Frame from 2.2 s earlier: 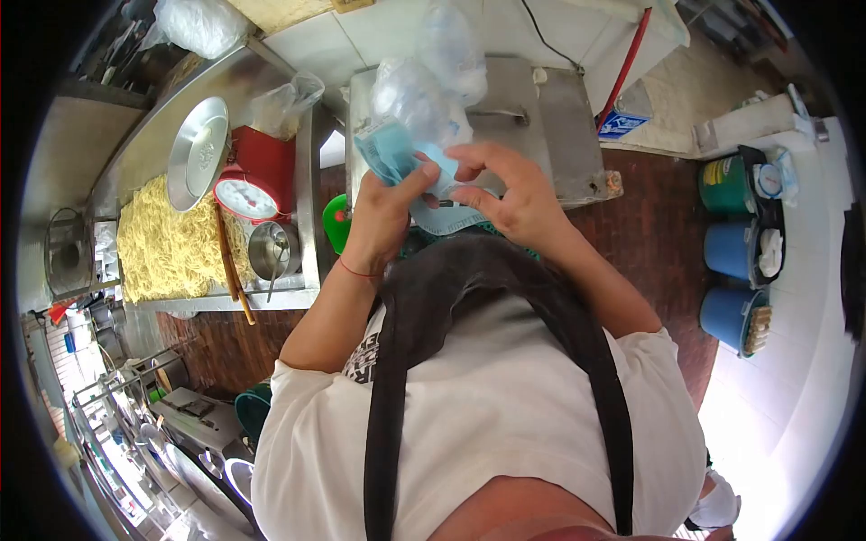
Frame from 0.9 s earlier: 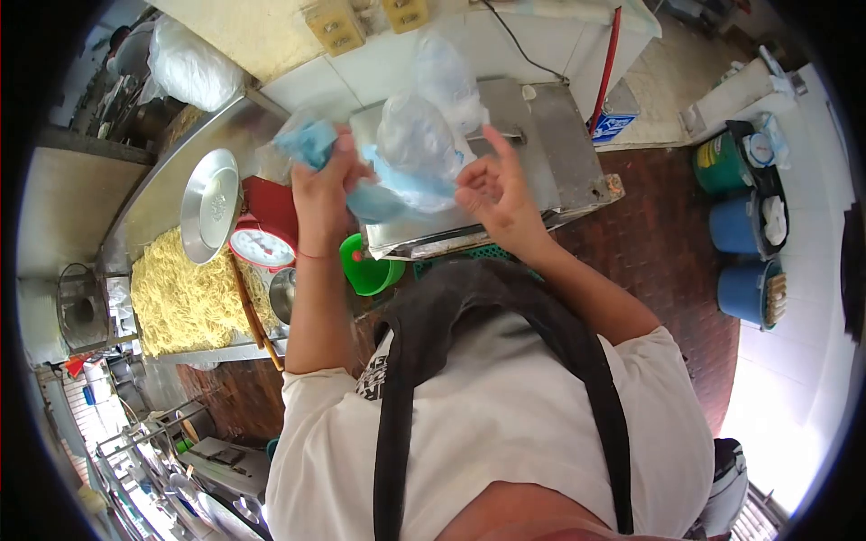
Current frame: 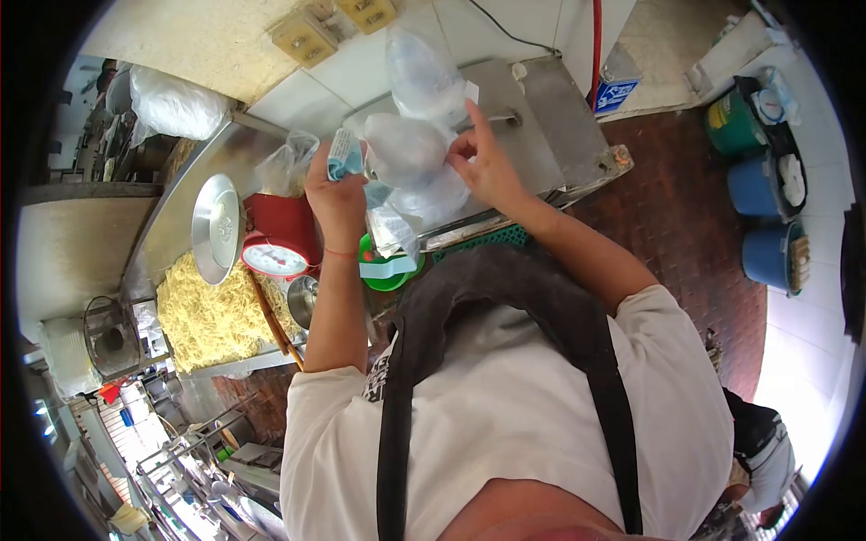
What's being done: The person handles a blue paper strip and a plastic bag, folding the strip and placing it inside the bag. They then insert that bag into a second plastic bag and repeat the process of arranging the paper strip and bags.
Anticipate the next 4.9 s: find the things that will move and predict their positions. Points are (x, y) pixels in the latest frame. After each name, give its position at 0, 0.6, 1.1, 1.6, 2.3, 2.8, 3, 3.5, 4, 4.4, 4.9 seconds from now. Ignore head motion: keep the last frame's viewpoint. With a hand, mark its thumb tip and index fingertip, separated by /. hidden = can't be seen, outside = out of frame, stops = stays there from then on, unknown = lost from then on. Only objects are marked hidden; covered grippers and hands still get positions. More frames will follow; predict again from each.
blue paper strip of labels: (345, 157) (359, 145) (363, 145) (364, 146) (366, 151) (347, 152) (357, 152) (283, 126) (181, 261) (319, 168) (389, 174)
clear plastic bag with blue print: (410, 160) (421, 168) (422, 169) (421, 167) (420, 165) (417, 161) (416, 161) (398, 146) (348, 136) (392, 208) (359, 57)
small white printed sticker: (471, 92) (445, 147) (435, 148) hidden hidden hidden hidden hidden hidden hidden hidden
left hand: (366, 157)/(357, 152) (375, 141)/(369, 129) (377, 142)/(370, 139) (376, 145)/(371, 147) (374, 153)/(371, 150) (370, 147)/(366, 129) (358, 132)/(365, 124) (296, 111)/(298, 109) (217, 213)/(215, 169) (327, 176)/(344, 147) (318, 64)/(330, 48)
right hand: (450, 161)/(471, 104) (459, 137)/(456, 143) (447, 144)/(441, 135) (427, 150)/(465, 92) (438, 138)/(461, 97) (449, 138)/(446, 128) (443, 129)/(442, 125) (457, 122)/(459, 89) (480, 58)/(446, 68) (372, 76)/(357, 69) (433, 16)/(423, 4)

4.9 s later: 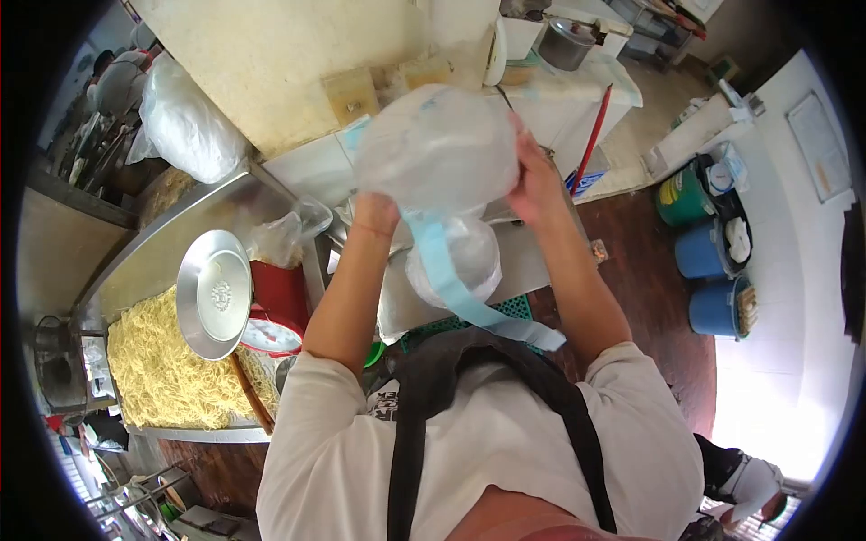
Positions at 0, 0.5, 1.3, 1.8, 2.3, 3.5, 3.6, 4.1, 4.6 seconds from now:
blue paper strip of labels: (447, 277) (418, 261) (405, 252) (400, 267) (390, 266) (400, 258) (399, 258) (367, 266) (380, 302)
clear plastic bag with blue print: (436, 151) (445, 164) (435, 183) (437, 191) (431, 195) (443, 185) (443, 184) (453, 169) (453, 169)
left hand: (388, 145)/(400, 130) (410, 158)/(421, 152) (423, 173)/(425, 167) (425, 180)/(425, 174) (425, 175)/(424, 170) (427, 208)/(424, 198) (422, 211)/(420, 203) (320, 221)/(341, 196) (341, 252)/(358, 245)
right hand: (521, 136)/(506, 115) (483, 152)/(474, 136) (478, 177)/(468, 178) (477, 177)/(466, 178) (466, 176)/(459, 186) (462, 210)/(466, 177) (470, 210)/(472, 180) (453, 232)/(447, 201) (425, 325)/(418, 299)

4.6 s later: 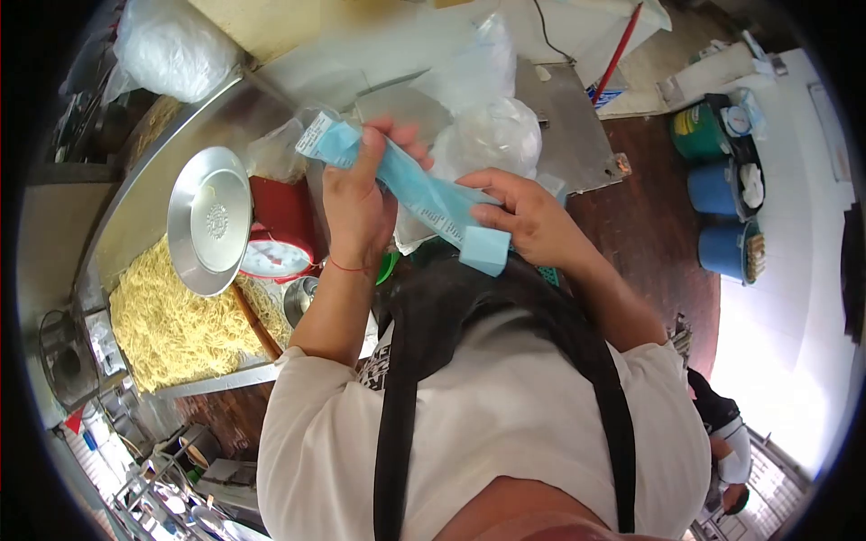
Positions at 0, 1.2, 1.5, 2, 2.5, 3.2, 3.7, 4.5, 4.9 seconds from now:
blue paper strip of labels: (417, 189) (580, 158) (593, 242) (593, 209) (582, 207) (567, 217) (609, 211) (587, 212) (584, 234)
left hand: (368, 129)/(387, 123) (563, 183)/(531, 154) (582, 198)/(555, 171) (533, 197)/(523, 145) (452, 175)/(433, 113) (413, 142)/(463, 108) (505, 177)/(502, 165) (537, 176)/(532, 148) (586, 223)/(575, 208)
right hand: (473, 216)/(459, 187) (639, 172)/(627, 143) (663, 194)/(633, 141) (687, 173)/(672, 138) (691, 160)/(678, 144) (604, 253)/(588, 237) (657, 244)/(658, 215) (603, 218)/(606, 206) (601, 215)/(603, 204)

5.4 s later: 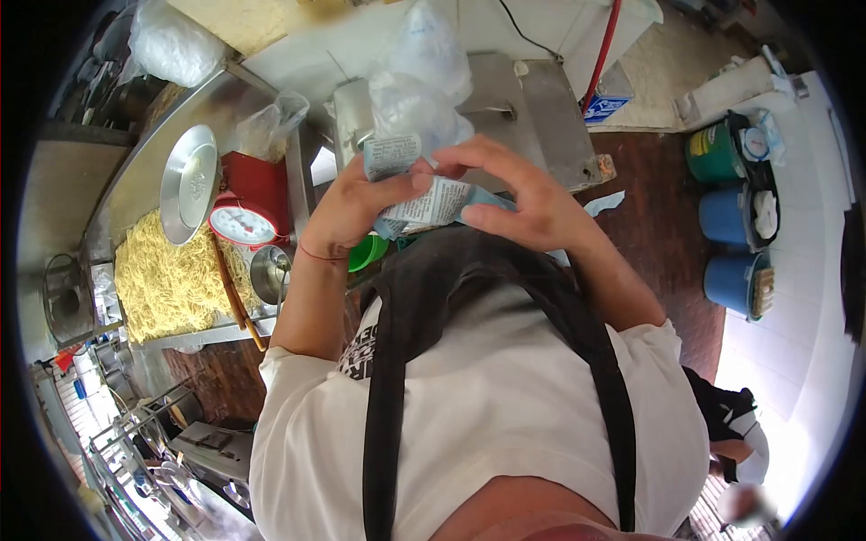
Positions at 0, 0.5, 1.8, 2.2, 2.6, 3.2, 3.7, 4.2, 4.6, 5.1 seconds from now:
blue paper strip of labels: (430, 203) (435, 215) (401, 179) (420, 180) (431, 173) (444, 191) (451, 194) (450, 192) (441, 173) (401, 190)
clear plastic bag with blue print: (417, 111) (417, 111) (417, 111) (429, 127) (447, 127) (452, 128) (444, 132) (446, 121) (441, 116) (407, 105)
small white printed sticker: (449, 197) (435, 208) (506, 77) (515, 76) (497, 55) (457, 129) (443, 134) (439, 129) (434, 125) (428, 119)
left hand: (424, 180)/(425, 169) (430, 183)/(438, 170) (339, 149)/(341, 118) (411, 115)/(393, 105) (424, 125)/(404, 88) (396, 104)/(395, 108) (399, 107)/(395, 111) (395, 111)/(390, 107) (396, 99)/(393, 90) (356, 138)/(356, 139)
right hand: (467, 207)/(445, 183) (455, 203)/(451, 183) (470, 151)/(503, 97) (462, 136)/(502, 88) (478, 102)/(499, 70) (477, 122)/(464, 123) (455, 115)/(472, 101) (444, 143)/(479, 85) (470, 120)/(468, 102) (462, 91)/(467, 88)

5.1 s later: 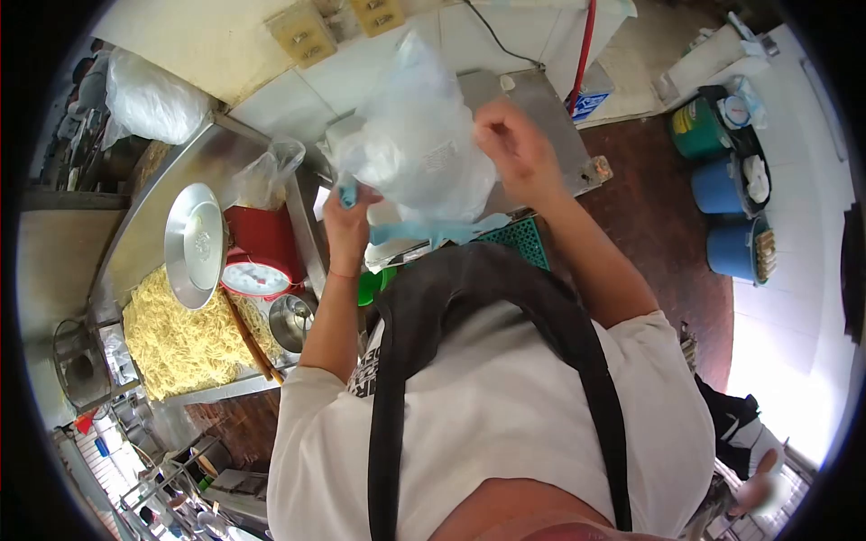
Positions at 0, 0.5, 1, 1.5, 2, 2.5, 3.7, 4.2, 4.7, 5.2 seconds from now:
blue paper strip of labels: (419, 231) (408, 248) (397, 233) (398, 245) (405, 240) (423, 248) (355, 123) (357, 135) (387, 188) (371, 207)
clear plastic bag with blue print: (422, 151) (435, 156) (424, 142) (444, 162) (450, 160) (425, 162) (429, 8) (388, 22) (410, 93) (411, 100)
small white printed sticker: (438, 158) hidden hidden hidden hidden (478, 153) hidden hidden hidden hidden
left hand: (368, 185)/(366, 184) (378, 184)/(388, 193) (368, 181)/(373, 186) (396, 189)/(394, 174) (401, 187)/(400, 181) (410, 197)/(411, 189) (321, 4)/(364, 1) outside (334, 60)/(350, 59) (383, 108)/(393, 105)
right hand: (477, 133)/(479, 128) (494, 151)/(493, 151) (501, 142)/(499, 142) (470, 187)/(469, 162) (473, 181)/(479, 161) (462, 138)/(457, 133) (425, 108)/(405, 109) (464, 91)/(441, 80) (486, 9)/outside (444, 68)/(436, 62)

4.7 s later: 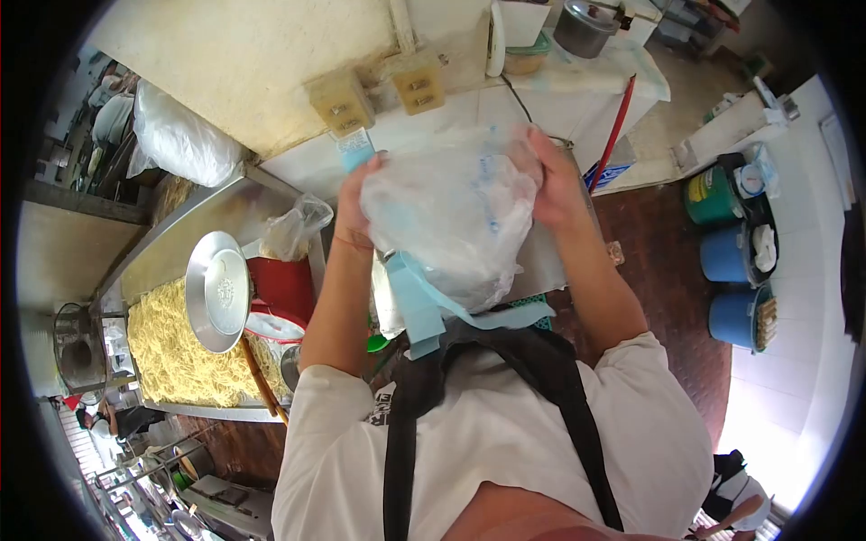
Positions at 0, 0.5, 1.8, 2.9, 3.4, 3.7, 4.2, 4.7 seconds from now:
blue paper strip of labels: (417, 300) (393, 283) (414, 245) (388, 232) (301, 340) (336, 370) (414, 380) (519, 384)
clear plastic bag with blue print: (449, 216) (443, 184) (444, 176) (453, 174) stops
left hand: (376, 158)/(392, 159) (414, 186)/(424, 182) (424, 212)/(426, 205) (341, 189)/(356, 176) (259, 359)/(317, 268) (297, 354)/(342, 304) (374, 364)/(402, 325) (500, 372)/(497, 328)
right hand: (535, 132)/(503, 112) (479, 158)/(472, 147) (473, 193)/(480, 163) (493, 196)/(503, 162) (319, 338)/(327, 320) (352, 375)/(356, 374) (448, 391)/(444, 350) (533, 381)/(532, 351)

